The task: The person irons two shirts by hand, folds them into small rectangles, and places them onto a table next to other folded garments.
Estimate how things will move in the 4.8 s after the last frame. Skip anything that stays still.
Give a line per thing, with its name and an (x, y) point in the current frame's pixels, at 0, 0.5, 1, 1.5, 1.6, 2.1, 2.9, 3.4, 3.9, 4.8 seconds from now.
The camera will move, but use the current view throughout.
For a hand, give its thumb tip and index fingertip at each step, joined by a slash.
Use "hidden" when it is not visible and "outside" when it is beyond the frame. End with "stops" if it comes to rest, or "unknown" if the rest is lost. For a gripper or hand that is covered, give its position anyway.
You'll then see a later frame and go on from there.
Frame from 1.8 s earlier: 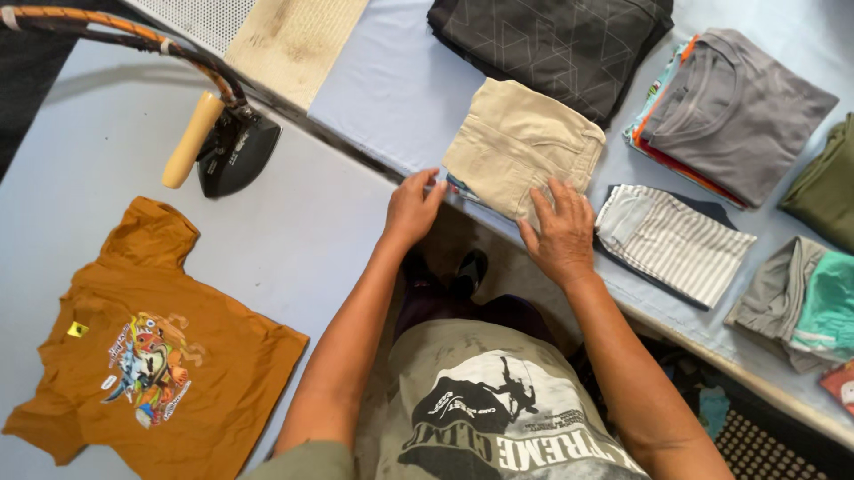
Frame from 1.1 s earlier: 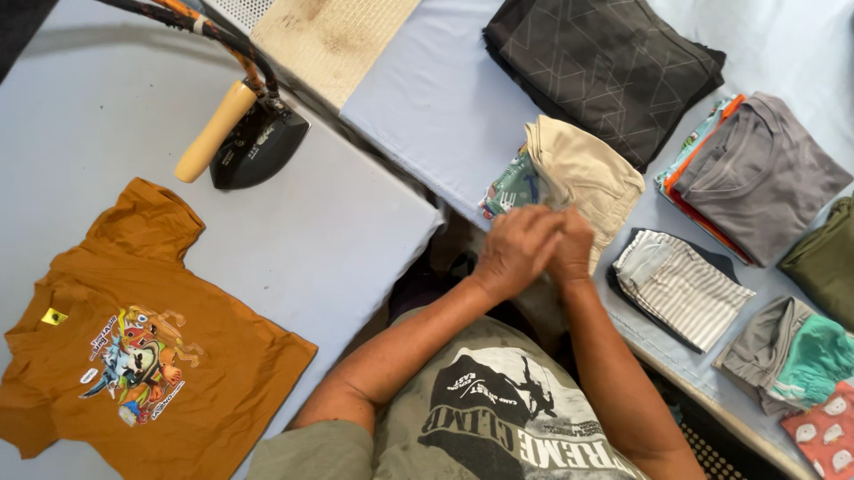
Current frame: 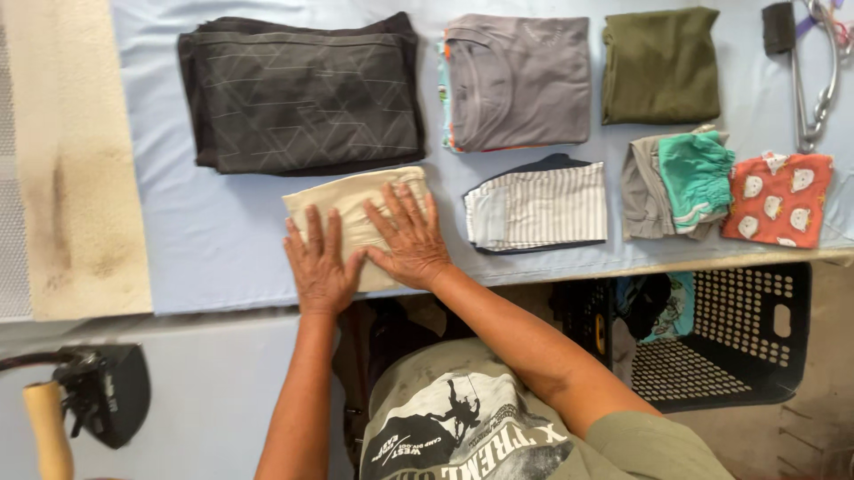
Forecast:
orange cartoon-print T-shirt: (27, 476) (27, 476) (27, 476) (27, 476) (27, 476) outside outside outside outside outside
folded beige shorts: (360, 227) (306, 311) stops
left hand: (363, 249)/(331, 210) (367, 247)/(331, 209) (380, 302)/(343, 272) (395, 478)/(355, 466) outside outside outside outside outside (200, 479)/(157, 472)
right hand: (367, 253)/(365, 204) (491, 219)/(508, 175) (489, 218)/(505, 176) (539, 233)/(560, 200) (546, 287)/(563, 265) outside outside outside outside/(166, 470) (101, 454)/(49, 464)

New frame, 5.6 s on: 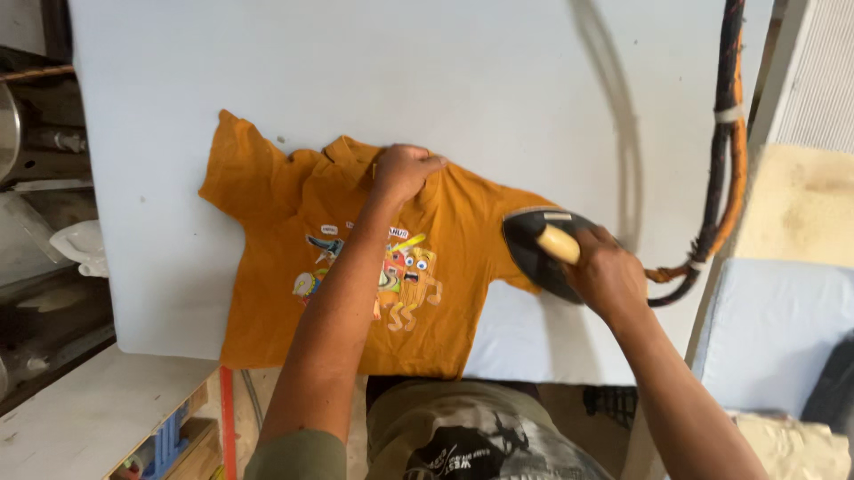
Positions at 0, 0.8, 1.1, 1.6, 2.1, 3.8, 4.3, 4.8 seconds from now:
orange cartoon-print T-shirt: (363, 276) (362, 278) (362, 278) (362, 278) (362, 278) (180, 294) (336, 189) (343, 189)
black iron with wooden handle: (558, 251) (516, 181) (570, 209) (552, 284) (593, 185) (630, 170) stops
left hand: (443, 155)/(429, 173) (500, 300)/(512, 288) (513, 304)/(511, 307) (474, 326)/(474, 322) (460, 325)/(456, 323) outside (274, 331)/(266, 314) (345, 327)/(337, 323)
right hand: (562, 256)/(573, 232) (510, 193)/(526, 175) (562, 222)/(580, 203) (573, 312)/(561, 298) (595, 185)/(627, 177) (644, 374)/(683, 349) (478, 340)/(491, 321) (484, 314)/(498, 311)

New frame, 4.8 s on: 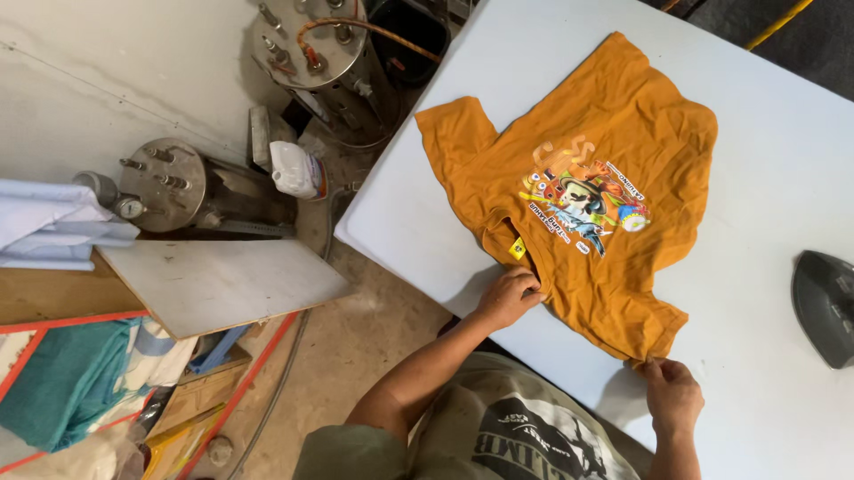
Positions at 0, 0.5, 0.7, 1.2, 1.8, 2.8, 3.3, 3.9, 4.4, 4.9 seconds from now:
left hand: (544, 296)/(535, 290) (523, 292)/(518, 283) (531, 296)/(524, 281) (579, 327)/(591, 310) (667, 318)/(675, 306) (625, 367)/(635, 350) (639, 334)/(653, 322) (653, 324)/(668, 312) (677, 355)/(693, 320) (567, 328)/(560, 341)
right hand: (653, 358)/(661, 366) (671, 362)/(695, 357) (654, 365)/(692, 353) (672, 328)/(695, 315) (646, 366)/(661, 379) (670, 304)/(682, 291) (663, 364)/(682, 370) (663, 364)/(663, 355) (704, 362)/(704, 360) (612, 326)/(614, 301)

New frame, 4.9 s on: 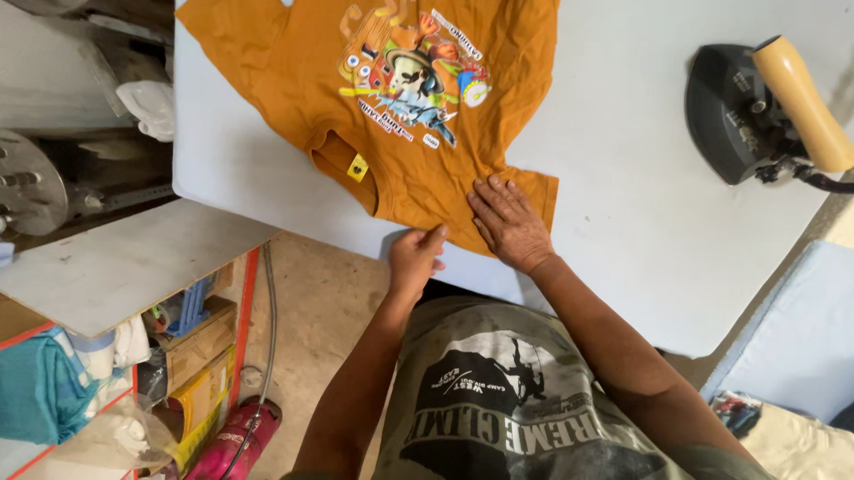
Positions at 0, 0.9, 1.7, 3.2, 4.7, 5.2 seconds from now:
black iron with wooden handle: (747, 113) (747, 113) (747, 113) (442, 239) (640, 187) outside
left hand: (439, 233)/(437, 246) (465, 261)/(466, 247) (579, 270)/(600, 223) (362, 222)/(357, 217) (373, 213)/(360, 208) (382, 216)/(365, 208)
right hand: (476, 222)/(470, 195) (477, 223)/(475, 200) (720, 166)/(777, 127) (419, 250)/(426, 237) (626, 183)/(652, 180) outside

